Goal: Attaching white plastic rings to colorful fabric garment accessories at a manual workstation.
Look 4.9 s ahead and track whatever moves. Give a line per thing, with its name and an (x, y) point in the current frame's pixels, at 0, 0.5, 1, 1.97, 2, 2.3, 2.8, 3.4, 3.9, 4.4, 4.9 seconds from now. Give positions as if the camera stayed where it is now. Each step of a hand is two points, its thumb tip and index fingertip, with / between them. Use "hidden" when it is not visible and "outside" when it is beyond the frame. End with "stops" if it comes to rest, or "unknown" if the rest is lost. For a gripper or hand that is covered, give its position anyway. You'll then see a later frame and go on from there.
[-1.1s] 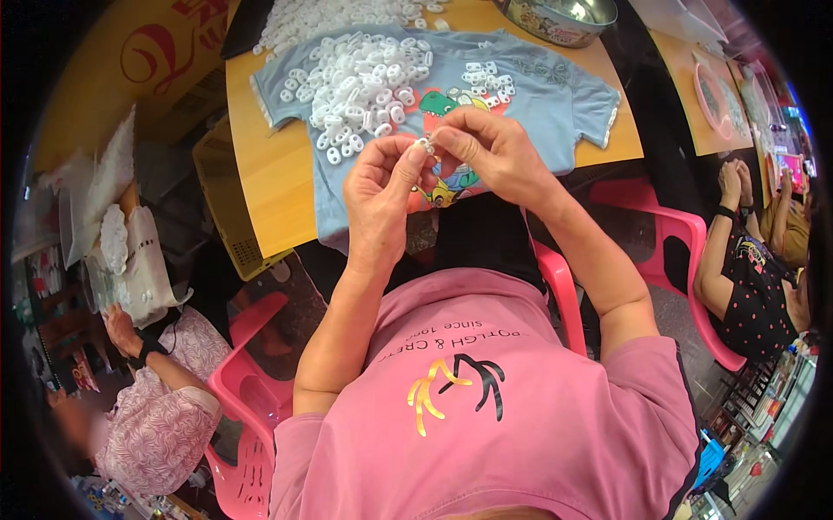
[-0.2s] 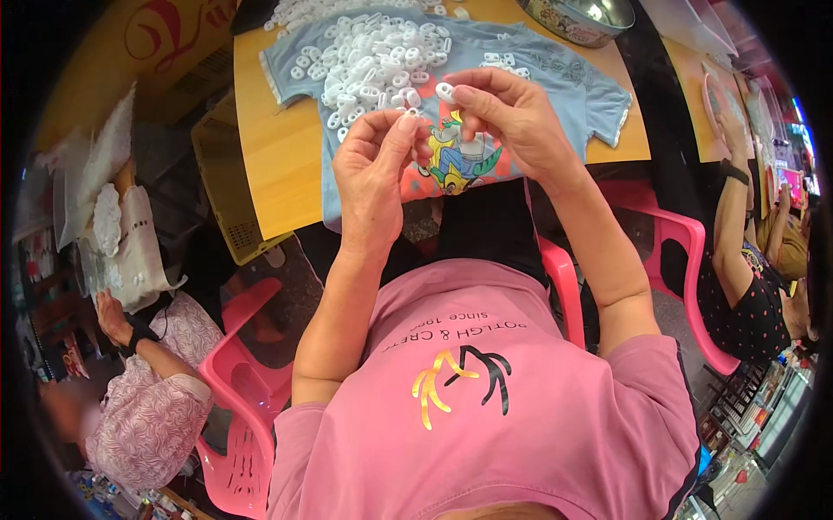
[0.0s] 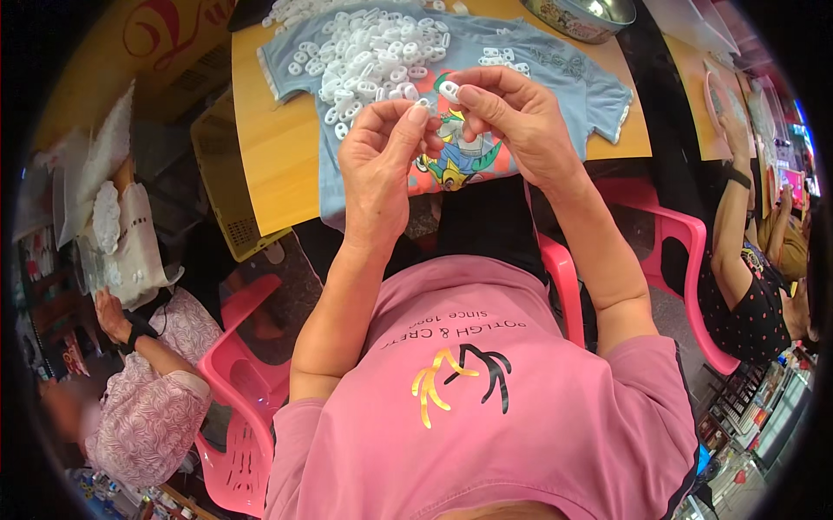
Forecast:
small white plastic insert: (423, 104) (433, 104) (437, 105) (440, 110) (441, 110) hidden hidden hidden hidden hidden hidden
white oval plastic shell: (449, 91) (454, 91) (454, 92) (446, 104) (447, 105) (438, 123) (420, 131) (394, 135) hidden hidden hidden
small white plastic insert: hidden hidden hidden hidden hidden hidden hidden hidden hidden (493, 80) (488, 118)
left hand: (417, 108)/(420, 109) (428, 108)/(430, 108) (433, 110)/(433, 110) (428, 115)/(432, 115) (428, 116)/(434, 116) (415, 122)/(456, 100) (408, 139)/(452, 130) (381, 143)/(418, 131) (199, 161)/(175, 156) (365, 134)/(353, 104) (479, 122)/(482, 114)
right hand: (467, 93)/(449, 81) (469, 97)/(456, 80) (469, 104)/(459, 81) (459, 112)/(449, 93) (462, 111)/(451, 90) (459, 122)/(451, 73) (436, 135)/(446, 70) (412, 143)/(417, 76) (550, 92)/(543, 83) (513, 92)/(512, 84) (502, 120)/(494, 126)

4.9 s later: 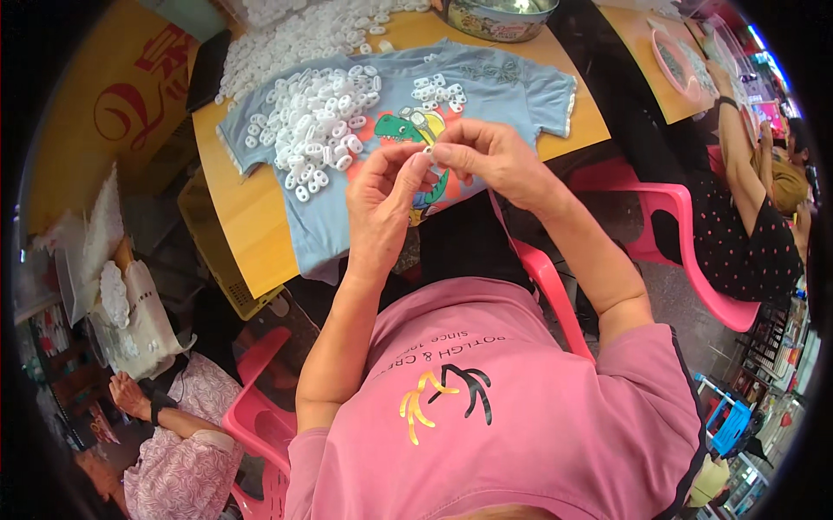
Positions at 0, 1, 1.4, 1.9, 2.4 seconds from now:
right hand: (441, 150)/(437, 157) (480, 80)/(477, 71) (514, 105)/(514, 96) (482, 76)/(483, 68) (495, 81)/(493, 73)

